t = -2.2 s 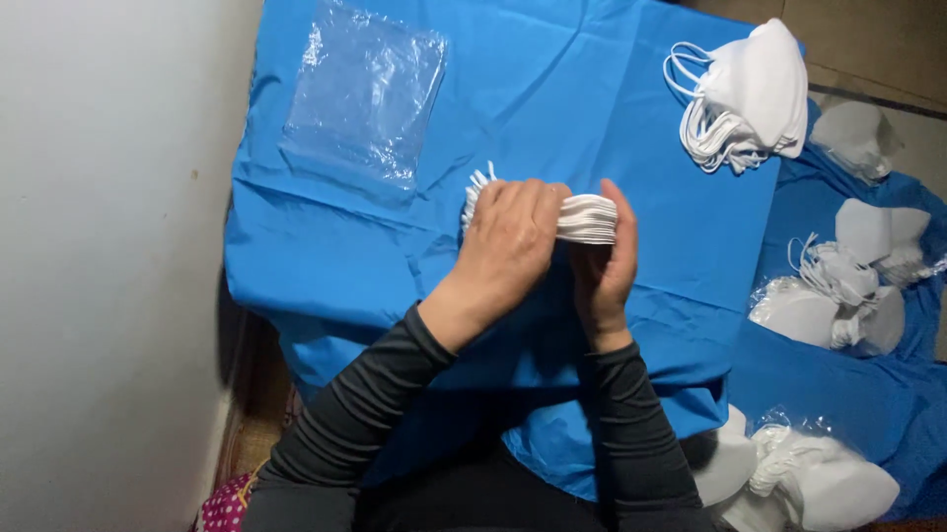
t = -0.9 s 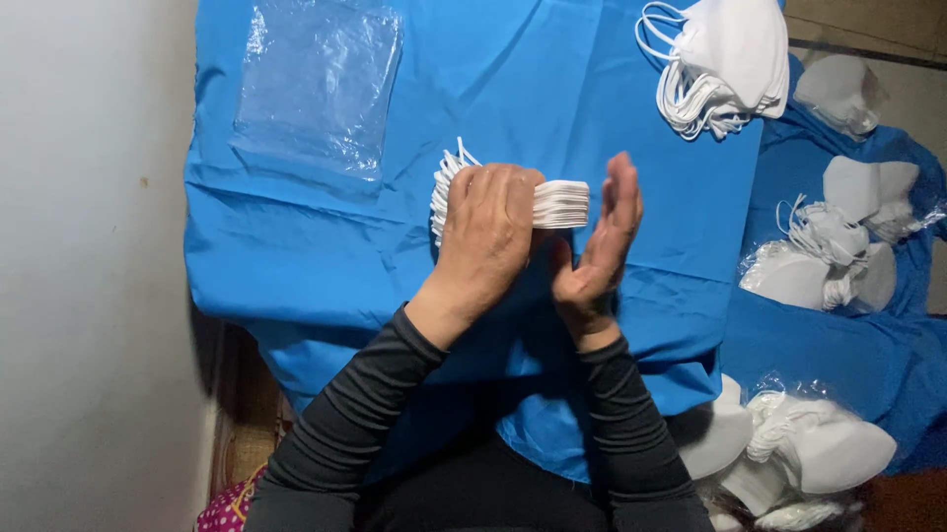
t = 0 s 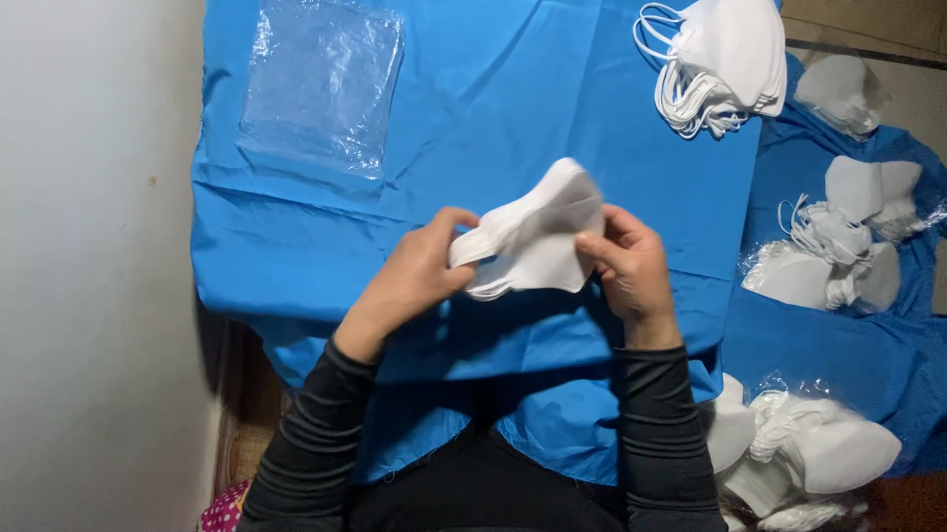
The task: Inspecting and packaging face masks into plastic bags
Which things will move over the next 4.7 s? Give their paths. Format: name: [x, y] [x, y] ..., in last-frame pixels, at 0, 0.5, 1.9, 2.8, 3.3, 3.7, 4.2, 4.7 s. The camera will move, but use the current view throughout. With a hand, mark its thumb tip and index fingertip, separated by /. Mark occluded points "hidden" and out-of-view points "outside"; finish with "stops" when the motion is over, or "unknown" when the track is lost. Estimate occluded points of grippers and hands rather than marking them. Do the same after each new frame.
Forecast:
stack of white face masks: [533, 236] [520, 234] [490, 239] [480, 223] [475, 217] [471, 208] [466, 201] [470, 182]
clear plastic bag: [323, 89] [323, 89] [469, 111] [460, 122] [460, 128] [449, 123] [448, 123] [457, 121]
left hand: [468, 274]/[472, 219] [320, 152]/[325, 118] [484, 161]/[480, 158] [461, 197]/[393, 142] [463, 215]/[440, 172] [453, 207]/[433, 173] [443, 197]/[425, 168] [420, 202]/[412, 159]
right hand: [575, 238]/[582, 205] [558, 232]/[561, 206] [511, 227]/[527, 181] [512, 226]/[515, 198] [492, 252]/[509, 187] [511, 242]/[477, 193] [501, 200]/[474, 181] [505, 188]/[460, 166]

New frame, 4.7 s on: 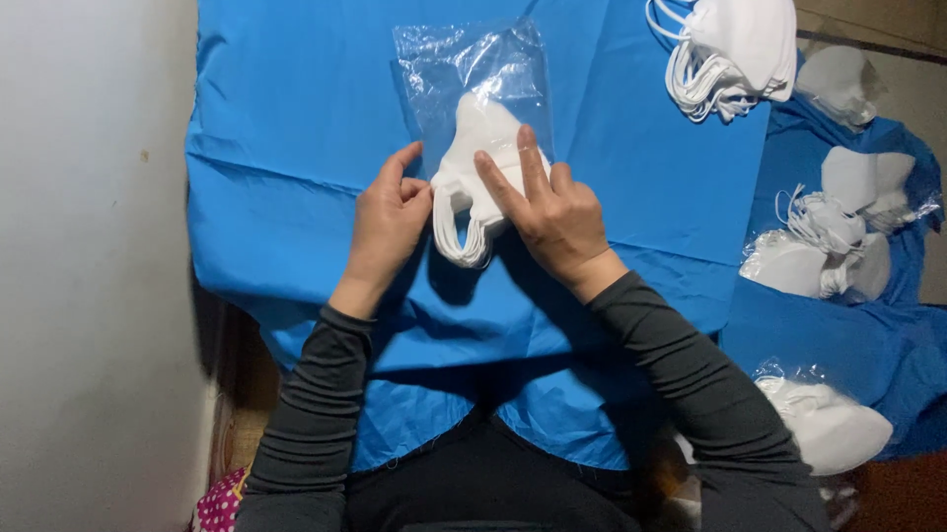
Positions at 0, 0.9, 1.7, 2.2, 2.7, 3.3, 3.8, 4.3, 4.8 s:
stack of white face masks: [485, 170] [480, 118] [488, 131] [502, 141] [494, 117] [495, 125] [484, 134] stops
clear plastic bag: [473, 106] [462, 121] [479, 134] [487, 141] [479, 137] [478, 140] stops
left hand: [429, 190]/[421, 145] [418, 196]/[413, 132] [481, 210]/[436, 142] [498, 226]/[495, 164] [481, 173]/[480, 133] [474, 198]/[482, 169] [451, 182]/[443, 196] [463, 248]/[452, 201] [439, 221]/[443, 207]
right hand: [521, 176]/[475, 153] [502, 170]/[474, 131] [508, 220]/[502, 181] [518, 232]/[506, 197] [511, 270]/[496, 231] [525, 251]/[507, 212] [522, 251]/[510, 212] [522, 224]/[517, 221] [518, 227]/[519, 224]

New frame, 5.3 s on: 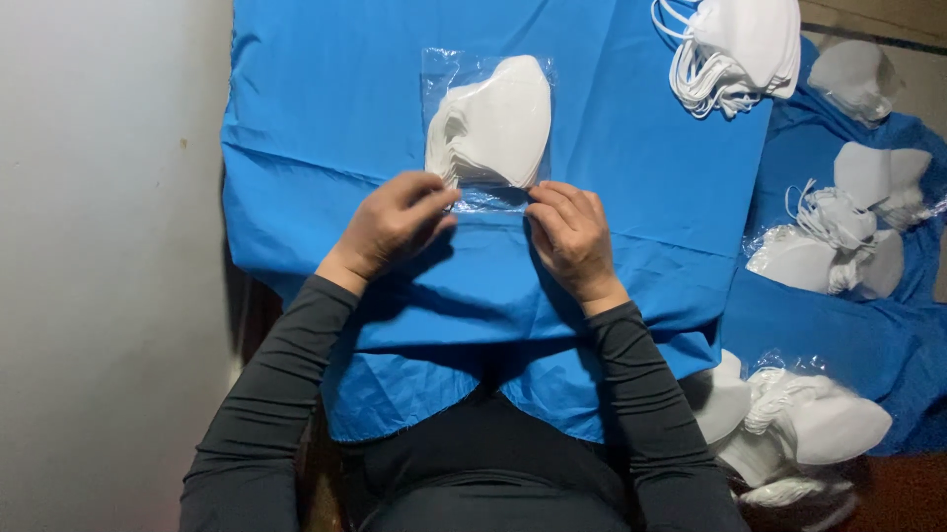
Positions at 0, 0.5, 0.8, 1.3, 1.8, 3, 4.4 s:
stack of white face masks: [493, 123] [493, 123] [493, 123] [493, 123] [504, 116] [877, 439] [839, 424]
clear plastic bag: [487, 130] [487, 130] [487, 128] [494, 122] [500, 110] [877, 439] [840, 424]
left hand: [462, 218]/[460, 191] [454, 169]/[458, 167] [453, 172]/[451, 178] [462, 176]/[455, 174] [463, 168]/[434, 103] [427, 197]/[431, 177] [454, 189]/[451, 160]
right hand: [526, 210]/[528, 212] [526, 212]/[529, 214] [527, 209]/[529, 209] [546, 172]/[551, 170] [543, 161]/[551, 159] [868, 469]/[911, 448] [764, 152]/[743, 152]

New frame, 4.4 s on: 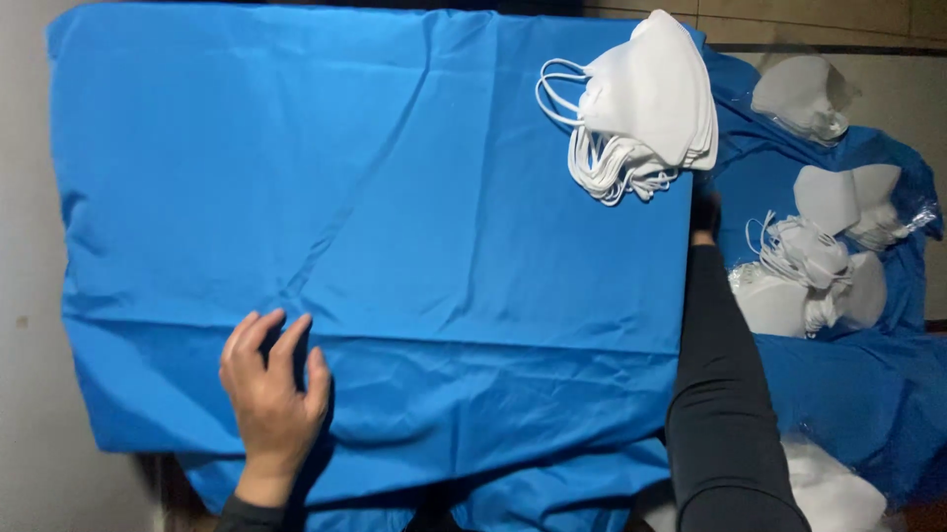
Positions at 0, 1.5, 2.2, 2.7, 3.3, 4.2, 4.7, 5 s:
stack of white face masks: hidden [490, 353] [462, 358] [399, 385] [421, 394] [453, 348] [433, 351] [477, 328]
clear plastic bag: hidden [494, 358] [471, 364] [411, 386] [422, 404] [436, 349] [384, 354] [216, 270]
clear plastic bag: hidden [527, 366] [541, 388] [642, 151] [624, 195] stops
left hand: [312, 350]/[303, 318] [434, 441]/[428, 381] [437, 411]/[391, 328] [367, 442]/[346, 355] [369, 432]/[358, 353] [365, 376]/[373, 362] [298, 339]/[324, 337] [128, 199]/[139, 191]
right hand: [703, 189]/[682, 190] [534, 418]/[556, 367] [534, 447]/[581, 356] [623, 212]/[681, 159] [471, 416]/[518, 311] [507, 412]/[523, 310] [464, 386]/[460, 346] [504, 365]/[508, 331]

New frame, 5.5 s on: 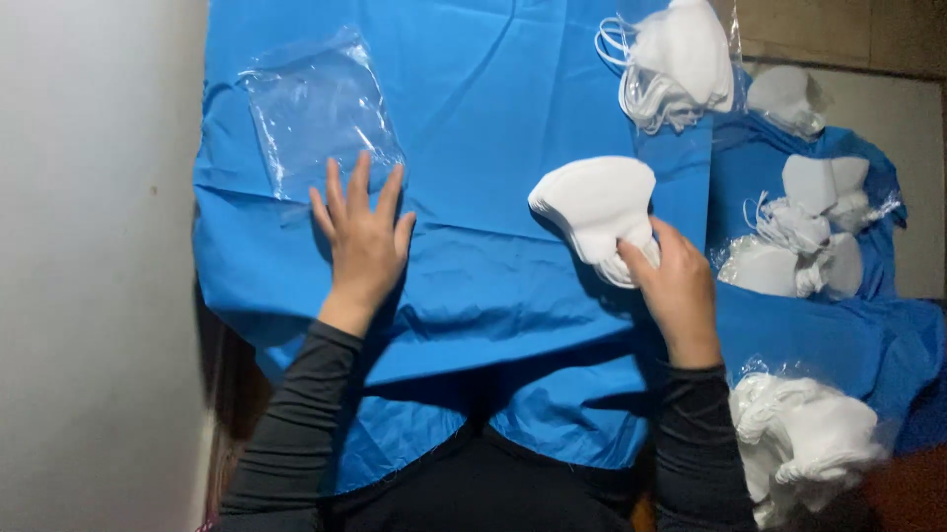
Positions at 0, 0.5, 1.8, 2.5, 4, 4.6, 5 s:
right hand: [625, 242]/[655, 213] [598, 220]/[586, 154] [593, 219]/[650, 179] [598, 221]/[655, 184] [643, 215]/[653, 208] [654, 209]/[664, 191] [659, 211]/[670, 190]

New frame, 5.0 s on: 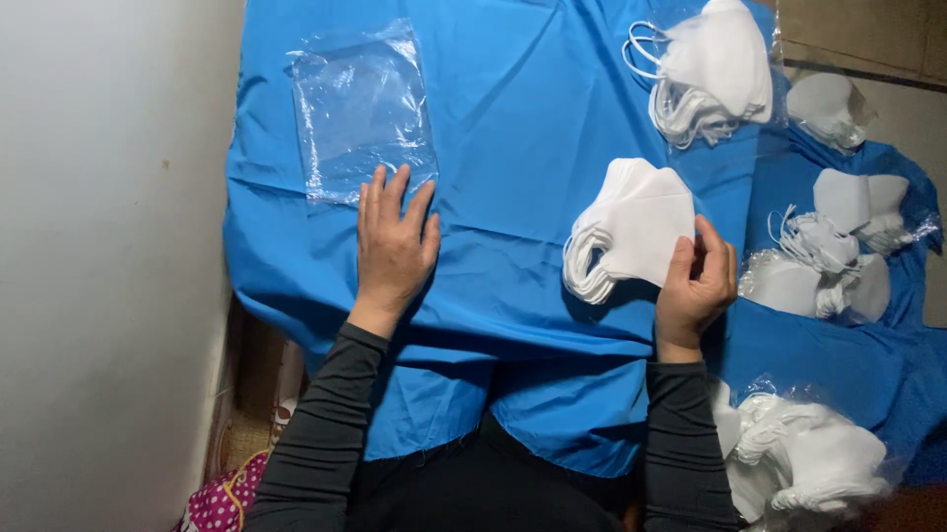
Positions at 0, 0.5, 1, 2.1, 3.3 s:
stack of white face masks: [627, 228] [624, 229] [625, 228] [687, 230] [687, 230]
single white face mask: [642, 229] [639, 232] [640, 230] [580, 213] [516, 204]
left hand: [435, 214]/[432, 185] [429, 209]/[427, 181] [426, 210]/[422, 180] [505, 233]/[517, 225] [450, 211]/[447, 193]
right hand: [690, 237]/[703, 217] [679, 240]/[697, 220] [685, 238]/[697, 224] [623, 235]/[642, 222] [561, 238]/[573, 202]

